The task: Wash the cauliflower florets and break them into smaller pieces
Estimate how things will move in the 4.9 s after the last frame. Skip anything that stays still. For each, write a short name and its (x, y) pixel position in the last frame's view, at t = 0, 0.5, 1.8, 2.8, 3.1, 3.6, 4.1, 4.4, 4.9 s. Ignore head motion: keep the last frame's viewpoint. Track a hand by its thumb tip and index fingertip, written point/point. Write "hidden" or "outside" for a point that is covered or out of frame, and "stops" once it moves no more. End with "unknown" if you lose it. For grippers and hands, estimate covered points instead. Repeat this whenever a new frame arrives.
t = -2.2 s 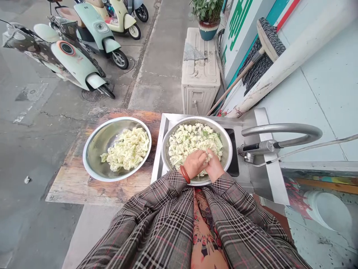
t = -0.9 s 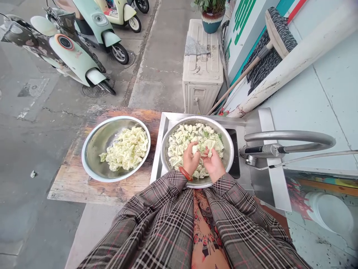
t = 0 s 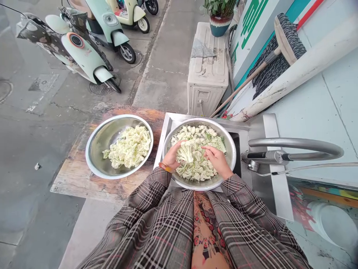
large cauliflower floret: (186, 152) hidden (117, 147) stops
handful of cauliflower florets: hidden hidden hidden (180, 154) (184, 156) (186, 158) (182, 158) (187, 157) (186, 160)
right hand: (205, 152)/(200, 150) (210, 136)/(208, 129) (213, 144)/(210, 143) (198, 146)/(194, 142) (205, 146)/(202, 145) (195, 149)/(192, 142) (202, 138)/(201, 135) (196, 147)/(196, 146) (211, 142)/(209, 139)

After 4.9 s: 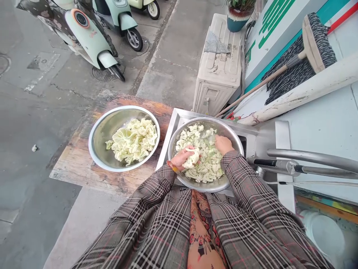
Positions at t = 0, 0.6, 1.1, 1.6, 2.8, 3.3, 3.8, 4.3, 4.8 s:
handful of cauliflower florets: (192, 158) (198, 159) (161, 142) (139, 135) hidden hidden hidden hidden hidden
handful of cauliflower florets: hidden hidden hidden hidden (191, 150) (191, 150) (198, 147) (191, 154) (190, 154)
left hand: (196, 153)/(197, 149) (202, 158)/(204, 145) (165, 138)/(165, 130) (146, 137)/(139, 124) (196, 150)/(198, 146) (195, 154)/(194, 145) (197, 144)/(199, 140) (192, 150)/(193, 148) (191, 149)/(191, 148)
right hand: (217, 142)/(215, 139) (209, 148)/(210, 143) (205, 163)/(201, 159) (215, 140)/(215, 137) (209, 144)/(209, 140) (202, 134)/(200, 128) (205, 144)/(203, 138) (207, 132)/(204, 128) (202, 135)/(196, 130)

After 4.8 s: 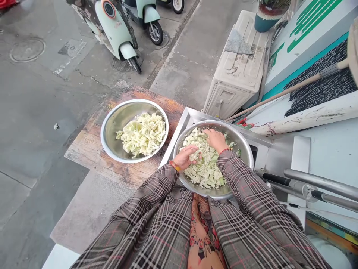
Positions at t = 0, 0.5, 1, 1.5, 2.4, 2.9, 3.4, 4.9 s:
handful of cauliflower florets: (195, 156) (195, 154) (195, 155) (198, 153) (138, 132) hidden hidden hidden
left hand: (197, 151)/(197, 149) (195, 150)/(200, 147) (198, 151)/(200, 147) (201, 151)/(204, 144) (147, 134)/(141, 126) (190, 144)/(195, 141) (193, 144)/(193, 147) (187, 144)/(188, 142)
right hand: (209, 138)/(204, 132) (213, 139)/(206, 130) (215, 140)/(210, 132) (218, 144)/(216, 138) (213, 138)/(210, 135) (205, 127)/(201, 125) (202, 138)/(202, 135) (210, 143)/(210, 141)

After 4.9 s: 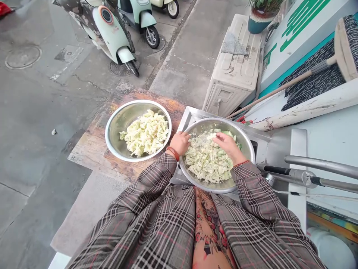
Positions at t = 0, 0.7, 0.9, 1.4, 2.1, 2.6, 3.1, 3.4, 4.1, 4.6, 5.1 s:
handful of cauliflower florets: hidden (198, 140) (199, 141) (171, 133) hidden hidden hidden hidden hidden hidden hidden
handful of cauliflower florets: hidden hidden hidden hidden hidden hidden (226, 145) (224, 150) (228, 152) (232, 153) (225, 150)
left hand: (189, 142)/(191, 140) (197, 144)/(197, 144) (198, 145)/(199, 142) (175, 131)/(175, 128) (191, 157)/(196, 152) (189, 138)/(189, 133) (193, 158)/(195, 153) (195, 150)/(193, 148) (198, 155)/(200, 151) (201, 147)/(200, 146) (199, 142)/(203, 140)
right hand: (213, 140)/(212, 138) (213, 141)/(213, 138) (207, 143)/(206, 138) (205, 136)/(203, 128) (218, 138)/(214, 131) (201, 152)/(197, 148) (225, 146)/(221, 137) (220, 147)/(217, 149) (226, 147)/(222, 143) (233, 144)/(229, 143) (229, 142)/(223, 142)

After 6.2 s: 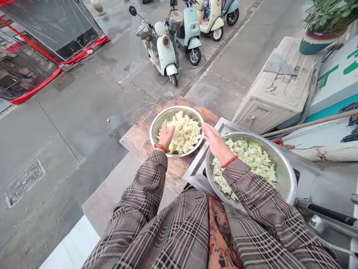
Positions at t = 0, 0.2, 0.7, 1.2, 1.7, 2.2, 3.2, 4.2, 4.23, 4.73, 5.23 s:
handful of cauliflower florets: hidden hidden hidden hidden hidden hidden (218, 155) (219, 157) (224, 156) (225, 165) (183, 135)
right hand: (206, 125)/(202, 122) (228, 144)/(225, 140) (250, 161)/(247, 157) (227, 166)/(229, 167) (246, 159)/(244, 158) (248, 159)/(243, 159) unknown

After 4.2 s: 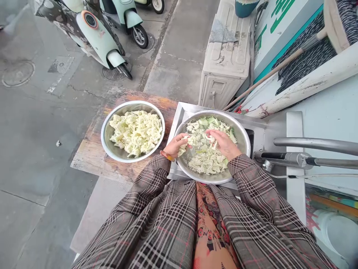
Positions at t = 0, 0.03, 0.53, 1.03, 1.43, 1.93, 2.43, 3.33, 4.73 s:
handful of cauliflower florets: (184, 146) (189, 143) (192, 151) (139, 138) hidden hidden hidden hidden hidden
left hand: (189, 140)/(189, 138) (190, 140)/(190, 138) (190, 139)/(199, 139) (142, 130)/(142, 126) (160, 135)/(157, 126) (195, 148)/(196, 146) (196, 145)/(197, 144) (190, 150)/(189, 145) (193, 141)/(195, 140)
right hand: (210, 131)/(205, 133) (210, 131)/(204, 133) (198, 141)/(190, 139) (214, 127)/(209, 127) (209, 143)/(206, 141) (208, 148)/(205, 145) (211, 147)/(208, 143) (202, 156)/(199, 152) (212, 137)/(209, 136)

